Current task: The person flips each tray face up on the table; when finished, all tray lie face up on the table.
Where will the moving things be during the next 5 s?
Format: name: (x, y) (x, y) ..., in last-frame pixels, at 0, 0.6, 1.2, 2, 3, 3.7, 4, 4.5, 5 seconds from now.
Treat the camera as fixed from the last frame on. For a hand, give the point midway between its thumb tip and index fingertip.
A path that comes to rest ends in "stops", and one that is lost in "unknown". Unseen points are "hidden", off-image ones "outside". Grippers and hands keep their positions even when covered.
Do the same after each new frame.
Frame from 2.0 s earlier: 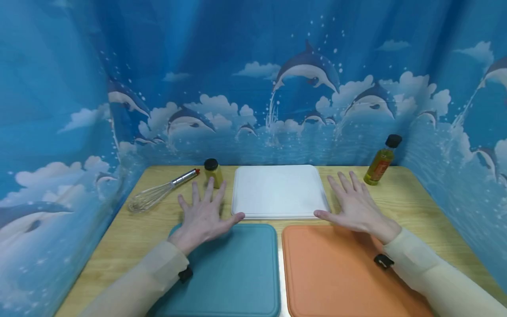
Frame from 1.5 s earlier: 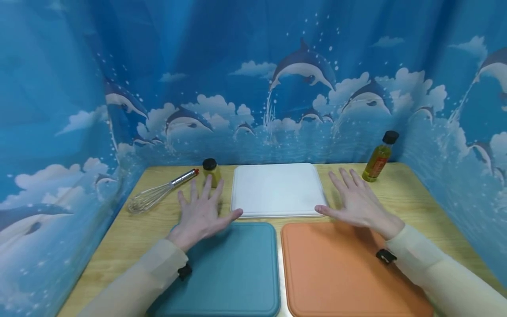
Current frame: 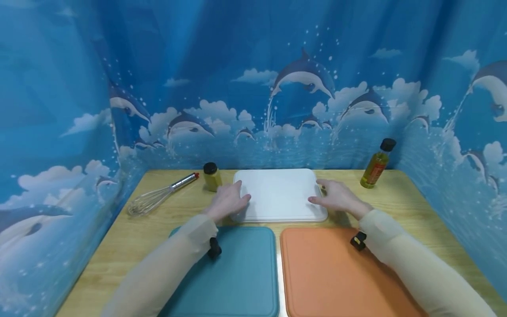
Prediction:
white tray: (279, 195) (278, 194) (279, 192) (273, 179) (270, 172) (280, 172) (284, 174) (285, 172) (289, 164)
left hand: (244, 188) (239, 194) (238, 183) (238, 155) (249, 129) (264, 122) (272, 119) (273, 118) (264, 123)
right hand: (312, 189) (310, 196) (312, 195) (305, 192) (289, 193) (281, 144) (273, 150) (275, 147) (288, 141)

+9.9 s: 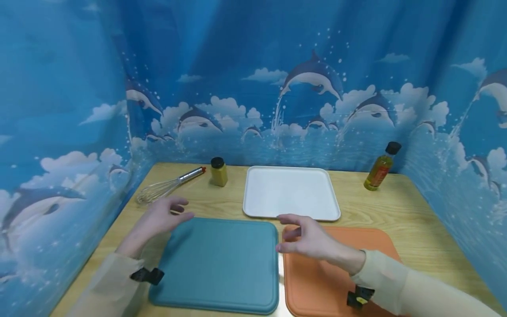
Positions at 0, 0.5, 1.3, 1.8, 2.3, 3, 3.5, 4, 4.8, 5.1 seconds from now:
teal tray: (219, 263) (219, 263) (213, 260) (209, 258) (206, 255) (200, 246) (199, 240) (207, 236) (224, 233) (236, 233)
left hand: (190, 208) (182, 223) (178, 225) (168, 225) (161, 219) (156, 200) (163, 187) (178, 174) (205, 165) (219, 162)
right hand: (275, 233) (267, 249) (257, 256) (257, 262) (258, 261) (249, 257) (246, 253) (240, 252) (238, 213) (233, 195)

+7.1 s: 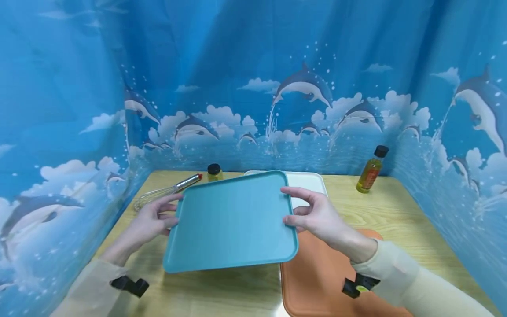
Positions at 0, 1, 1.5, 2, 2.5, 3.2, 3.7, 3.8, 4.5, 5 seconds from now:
teal tray: (232, 222) (202, 251) (200, 253) (195, 250) stops
orange tray: (341, 274) (341, 274) (341, 274) (341, 274) (341, 274) (341, 274) (341, 274) (342, 271) (341, 271) (341, 258)
left hand: (180, 207) (158, 227) (156, 232) (157, 225) (208, 213) (281, 233) (288, 237) (289, 238) (284, 231) (287, 216)
right hand: (280, 204) (255, 252) (252, 259) (256, 251) (287, 226) (358, 234) (383, 250) (381, 252) (379, 255) (379, 250)

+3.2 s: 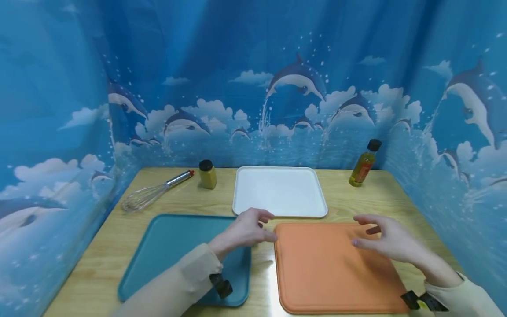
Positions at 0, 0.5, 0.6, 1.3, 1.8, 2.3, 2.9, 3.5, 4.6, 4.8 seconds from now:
orange tray: (337, 266) (337, 266) (337, 266) (337, 266) (337, 253) (338, 241) (345, 235) (351, 233) (365, 235) (370, 232)
left hand: (277, 230) (284, 233) (284, 235) (279, 227) (283, 212) (294, 193) (309, 179) (319, 173) (332, 168) (336, 167)
right hand: (353, 229) (376, 243) (375, 245) (373, 249) (372, 243) (369, 238) (366, 235) (366, 210) (329, 207) (333, 206)

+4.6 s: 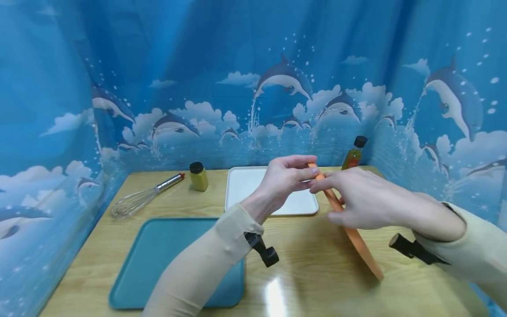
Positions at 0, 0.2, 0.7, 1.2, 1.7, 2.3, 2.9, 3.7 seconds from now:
orange tray: (350, 228) (355, 225) (363, 216) (377, 211) (392, 209) (396, 195) (389, 204) (338, 245)
left hand: (319, 165) (323, 164) (321, 166) (324, 198) (327, 219) (331, 211) (307, 206) (285, 232)
right hand: (317, 203) (321, 202) (345, 195) (370, 184) (399, 173) (421, 165) (434, 182) (376, 227)

